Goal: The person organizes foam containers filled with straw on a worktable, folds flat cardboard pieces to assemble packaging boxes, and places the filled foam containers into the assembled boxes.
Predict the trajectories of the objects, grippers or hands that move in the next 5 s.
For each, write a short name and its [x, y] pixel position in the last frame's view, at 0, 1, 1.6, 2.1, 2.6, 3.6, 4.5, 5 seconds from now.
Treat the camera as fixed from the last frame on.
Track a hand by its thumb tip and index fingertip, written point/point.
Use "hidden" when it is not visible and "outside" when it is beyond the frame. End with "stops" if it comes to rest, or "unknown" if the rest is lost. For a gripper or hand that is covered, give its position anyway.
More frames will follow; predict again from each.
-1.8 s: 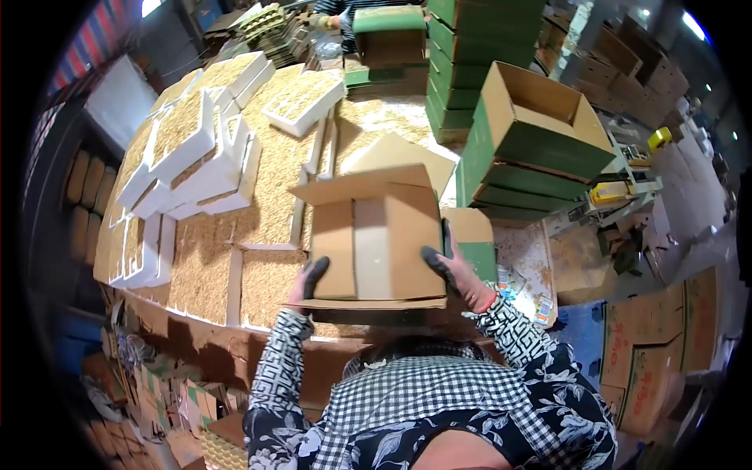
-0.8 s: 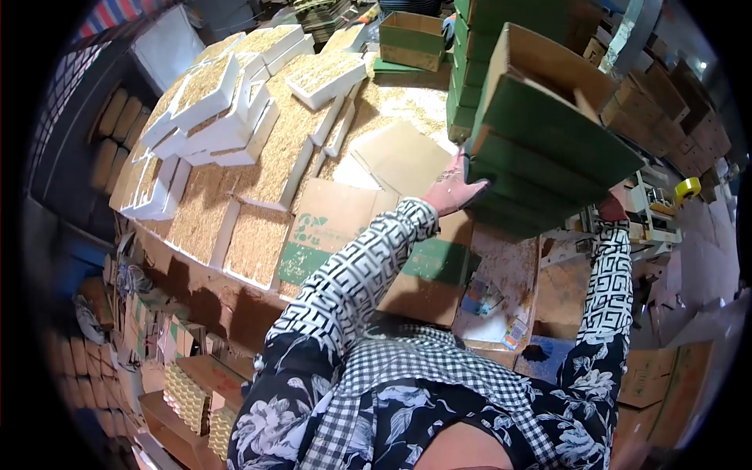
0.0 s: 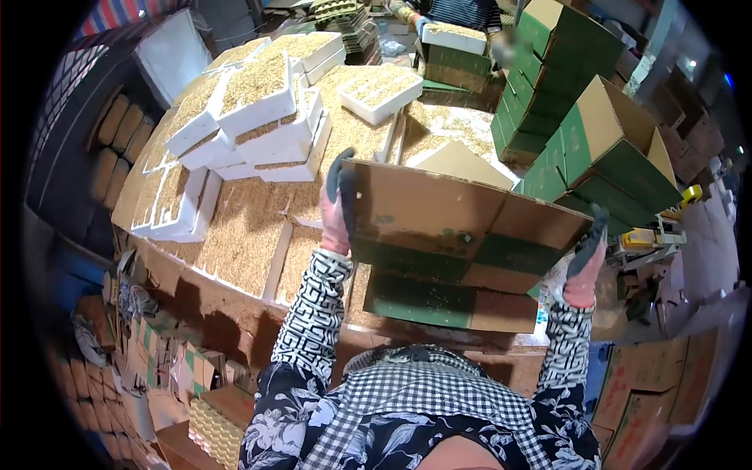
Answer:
green and brown cardboard box: [461, 226] [479, 295] [474, 272] [481, 248] [490, 254] [489, 271] stops
straw-filled white foam container: [241, 239] [241, 239] [241, 239] [250, 253] [363, 196] [497, 255] [490, 270] [484, 270]
plain cardboard liner sheet: hidden hidden hidden hidden hidden [456, 178] [423, 176] [479, 185]
left hand: [347, 174]/[354, 159] [425, 259]/[428, 231] [404, 235]/[397, 221] [241, 276]/[239, 276] [293, 243]/[312, 226] [404, 234]/[396, 211] [403, 174]/[392, 162] [419, 235]/[423, 214]
right hand: [592, 225]/[590, 209] [532, 353]/[528, 322] [526, 227]/[543, 193] [516, 236]/[534, 193] [530, 224]/[534, 194] [556, 258]/[539, 257] [550, 266]/[558, 246] [598, 292]/[612, 281]

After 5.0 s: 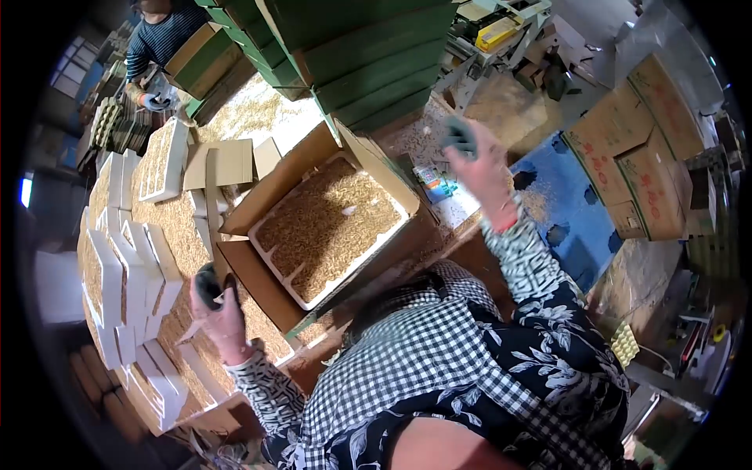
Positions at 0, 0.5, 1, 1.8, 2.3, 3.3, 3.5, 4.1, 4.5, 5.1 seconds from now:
green and brown cardboard box: [320, 229] [320, 229] [320, 229] [337, 225] [591, 23] outside stops
green and brown cardboard box: [272, 286] [272, 286] [272, 286] [272, 286] [272, 286] [272, 286] [324, 236] [244, 238] [295, 222] [305, 258]
plain cardboard liner sheet: [213, 206] [204, 202] [295, 234] [348, 233] hidden hidden hidden hidden hidden hidden
left hand: [226, 284]/[213, 267] [241, 277]/[221, 266] [309, 301]/[307, 281] [311, 269]/[277, 260] [309, 37]/[234, 4] [308, 111]/[257, 97] [235, 245]/[216, 267] [152, 270]/[157, 257] [287, 317]/[273, 274] [269, 313]/[265, 283]
right hand: [448, 148]/[453, 122] [515, 186]/[524, 185] [329, 158]/[316, 123] [398, 200]/[391, 171] [587, 55]/[573, 32] outside [437, 99]/[436, 84] [364, 119]/[359, 102] [307, 154]/[302, 89] [392, 248]/[341, 192]

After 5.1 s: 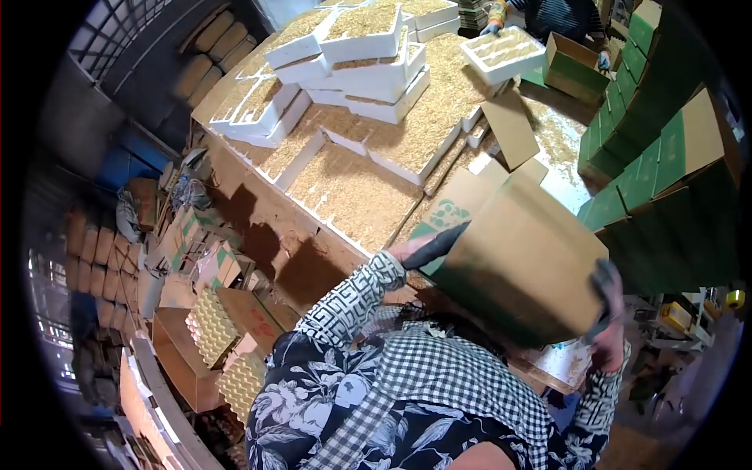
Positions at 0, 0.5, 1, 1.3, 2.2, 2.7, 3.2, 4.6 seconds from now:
green and brown cardboard box: [523, 261] [525, 252] [521, 247] [514, 249] [488, 237] [529, 263] [517, 267] [501, 242]
straw-filled white foam container: [378, 209] [378, 209] [375, 210] [359, 202] [568, 265] [539, 243] [516, 255] [524, 254]
plain cardboard liner sheet: [525, 172] [525, 172] [525, 172] [525, 172] [525, 172] [525, 172] [525, 172] [537, 150]
left hand: [454, 239]/[469, 224] [477, 218]/[469, 199] [359, 222]/[336, 230] [321, 219]/[321, 211] [478, 203]/[484, 191] [462, 201]/[469, 202] [500, 147]/[497, 153] [469, 147]/[477, 135]
right hand: [576, 332]/[594, 277] [604, 256]/[612, 240] [575, 256]/[599, 220] [567, 249]/[577, 218] [632, 297]/[635, 267] [589, 249]/[601, 236] [554, 280]/[584, 263] [572, 336]/[577, 342]

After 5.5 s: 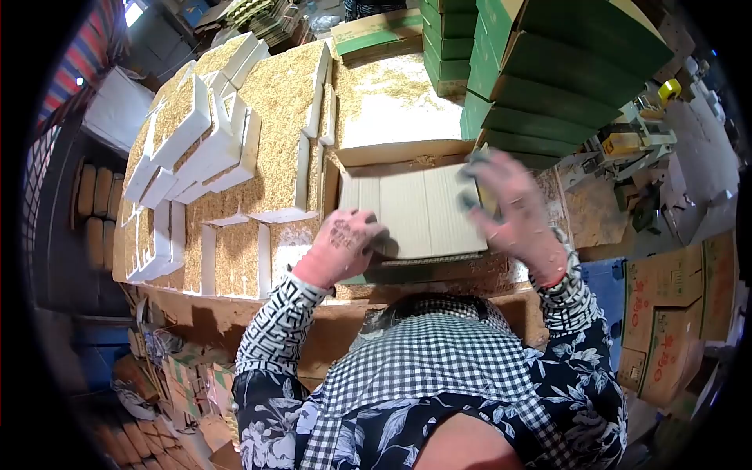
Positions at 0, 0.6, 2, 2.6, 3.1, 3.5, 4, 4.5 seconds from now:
green and brown cardboard box: [409, 215] [414, 214] outside outside stops
green and brown cardboard box: [342, 220] [342, 220] [342, 220] [428, 221] [398, 207] [355, 200] [401, 237] [410, 209]
left hand: [369, 254]/[383, 233] [386, 245]/[384, 195] [544, 22]/outside [352, 166]/[323, 166] [263, 167]/[271, 159] [266, 171]/[268, 158] [348, 221]/[331, 190] [343, 202]/[325, 181]
right hand: [472, 208]/[473, 184] [455, 228]/[459, 185] [662, 36]/[652, 22] [637, 148]/[643, 131] [537, 167]/[537, 155] [499, 185]/[515, 151] [473, 302]/[458, 255] [485, 175]/[470, 171]

